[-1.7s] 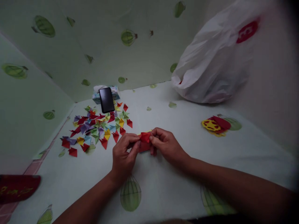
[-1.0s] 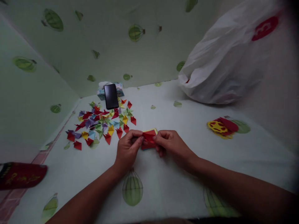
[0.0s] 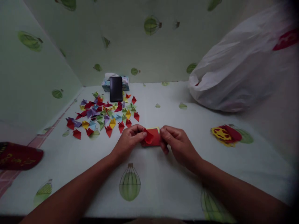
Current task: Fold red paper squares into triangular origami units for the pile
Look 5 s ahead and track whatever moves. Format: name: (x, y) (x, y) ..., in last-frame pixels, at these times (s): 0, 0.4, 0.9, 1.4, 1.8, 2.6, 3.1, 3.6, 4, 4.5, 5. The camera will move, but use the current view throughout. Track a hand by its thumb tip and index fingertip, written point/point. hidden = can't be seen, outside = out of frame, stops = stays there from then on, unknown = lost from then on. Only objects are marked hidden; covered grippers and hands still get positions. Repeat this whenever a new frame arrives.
red folded origami paper: (149, 138) (150, 141) (152, 142) (151, 144) (152, 144) (151, 146) (151, 148) (151, 148) (151, 149) (155, 135) (153, 135)
left hand: (148, 133)/(147, 135) (151, 136)/(147, 134) (153, 137)/(150, 136) (153, 138)/(151, 139) (153, 137)/(150, 140) (153, 139)/(151, 141) (153, 143)/(151, 145) (155, 145)/(151, 145) (155, 144)/(151, 146) (156, 139)/(149, 130) (157, 143)/(153, 129)
right hand: (158, 130)/(162, 145) (152, 136)/(155, 139) (151, 139)/(154, 139) (151, 140)/(157, 143) (152, 139)/(157, 143) (152, 140)/(155, 145) (152, 139)/(157, 148) (153, 139)/(157, 148) (150, 140)/(158, 149) (159, 128)/(162, 137) (157, 131)/(162, 140)

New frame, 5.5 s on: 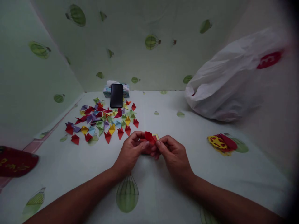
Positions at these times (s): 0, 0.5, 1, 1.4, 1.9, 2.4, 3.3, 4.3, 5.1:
red folded origami paper: (150, 138) (149, 140) (149, 142) (149, 146) (161, 144) (155, 148) (152, 151) (152, 150) (150, 147)
left hand: (151, 141)/(148, 136) (148, 140)/(146, 138) (147, 139)/(145, 139) (147, 138)/(146, 141) (146, 137)/(145, 140) (156, 149)/(153, 144) (156, 149)/(153, 148) (152, 145)/(150, 148) (151, 142)/(149, 147)
right hand: (155, 140)/(157, 148) (151, 148)/(153, 156) (149, 150)/(151, 157) (153, 144)/(157, 151) (168, 139)/(161, 136) (160, 147)/(162, 150) (152, 145)/(156, 147) (152, 144)/(155, 147) (153, 140)/(154, 146)

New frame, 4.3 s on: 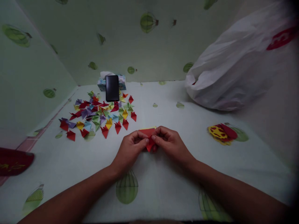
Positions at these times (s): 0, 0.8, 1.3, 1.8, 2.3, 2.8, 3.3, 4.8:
left hand: (151, 139)/(149, 142) (149, 135)/(147, 140) (148, 134)/(150, 140) (149, 135)/(150, 140) (147, 134)/(147, 139) (149, 137)/(147, 141) stops
right hand: (150, 137)/(153, 140) (151, 133)/(153, 139) (150, 135)/(153, 140) (151, 137)/(154, 141) (151, 134)/(153, 141) (151, 139)/(155, 145) (151, 141)/(155, 146) (149, 137)/(153, 142)

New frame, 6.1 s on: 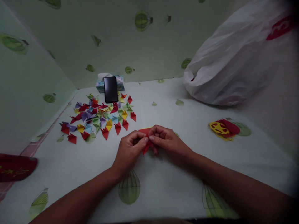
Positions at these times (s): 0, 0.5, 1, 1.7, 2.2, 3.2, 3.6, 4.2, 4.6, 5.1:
right hand: (148, 137)/(151, 139) (147, 138)/(151, 139) (146, 141)/(150, 142) (147, 143)/(153, 142) (148, 144)/(154, 145) (148, 139)/(154, 141) (148, 139)/(153, 141) (149, 138)/(155, 143) (149, 138)/(156, 145) (149, 138)/(154, 143)

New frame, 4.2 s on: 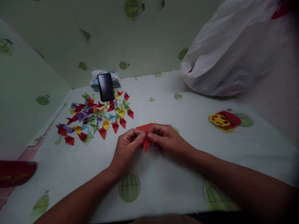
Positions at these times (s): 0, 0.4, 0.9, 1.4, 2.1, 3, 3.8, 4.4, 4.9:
red folded origami paper: (147, 143) (147, 144) (148, 148) (143, 139) (143, 142) (145, 138) (144, 136) (146, 135) (145, 131)
left hand: (146, 133)/(146, 138) (148, 134)/(146, 138) (151, 138)/(148, 143) (143, 131)/(142, 136) (142, 133)/(142, 137) (145, 136)/(143, 131) (143, 136)/(140, 130) (146, 136)/(144, 128) (144, 132)/(142, 133)
right hand: (146, 135)/(152, 140) (146, 135)/(154, 142) (146, 135)/(152, 140) (146, 130)/(151, 136) (141, 138)/(148, 139) (145, 135)/(150, 136) stops

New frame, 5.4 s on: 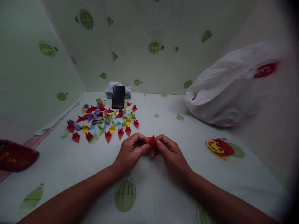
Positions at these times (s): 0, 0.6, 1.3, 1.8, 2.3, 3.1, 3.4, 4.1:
right hand: (155, 141)/(152, 146) (152, 145)/(155, 152) (157, 142)/(155, 146) (157, 141)/(156, 147) (157, 141)/(157, 149) (156, 140)/(156, 147) stops

